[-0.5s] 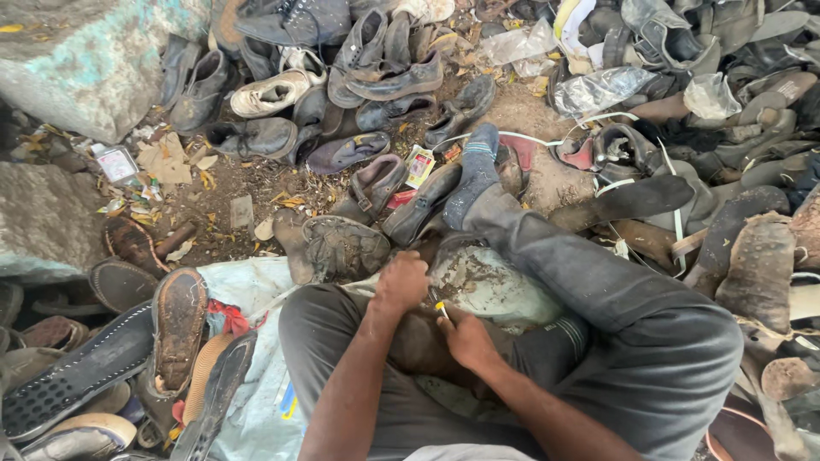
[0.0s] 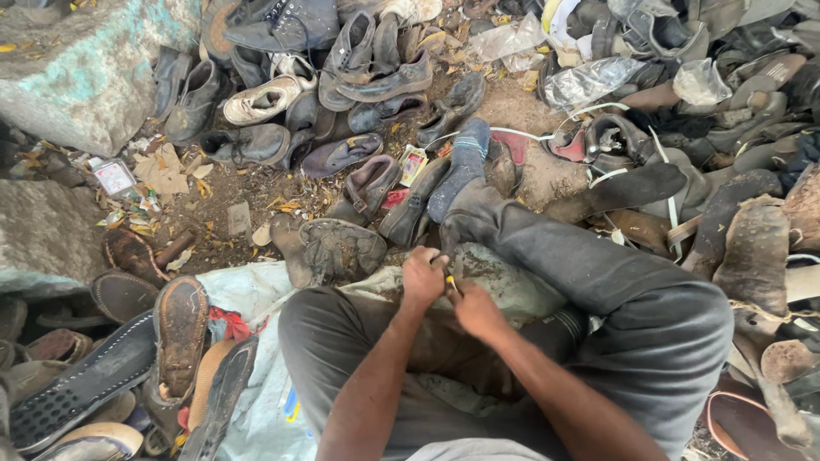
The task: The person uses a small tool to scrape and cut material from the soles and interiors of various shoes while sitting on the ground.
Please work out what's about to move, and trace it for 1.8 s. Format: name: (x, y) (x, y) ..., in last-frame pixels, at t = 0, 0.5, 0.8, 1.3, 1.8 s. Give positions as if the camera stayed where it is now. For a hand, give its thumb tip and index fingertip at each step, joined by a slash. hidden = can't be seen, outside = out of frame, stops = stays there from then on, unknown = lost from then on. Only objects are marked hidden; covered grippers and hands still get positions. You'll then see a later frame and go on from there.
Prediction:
yellow-handled knife: (451, 282) (454, 306) (451, 290) (457, 309) (486, 298)
worn dark shoe: (436, 252) (441, 253) (448, 260) (452, 259) (443, 262)
left hand: (447, 257)/(439, 256) (444, 251)/(443, 253) (445, 249)/(445, 252) (445, 242)/(448, 245) (436, 258)/(424, 265)
right hand: (453, 295)/(453, 292) (452, 322)/(455, 311) (450, 313)/(454, 306) (451, 322)/(457, 309) (484, 328)/(487, 307)

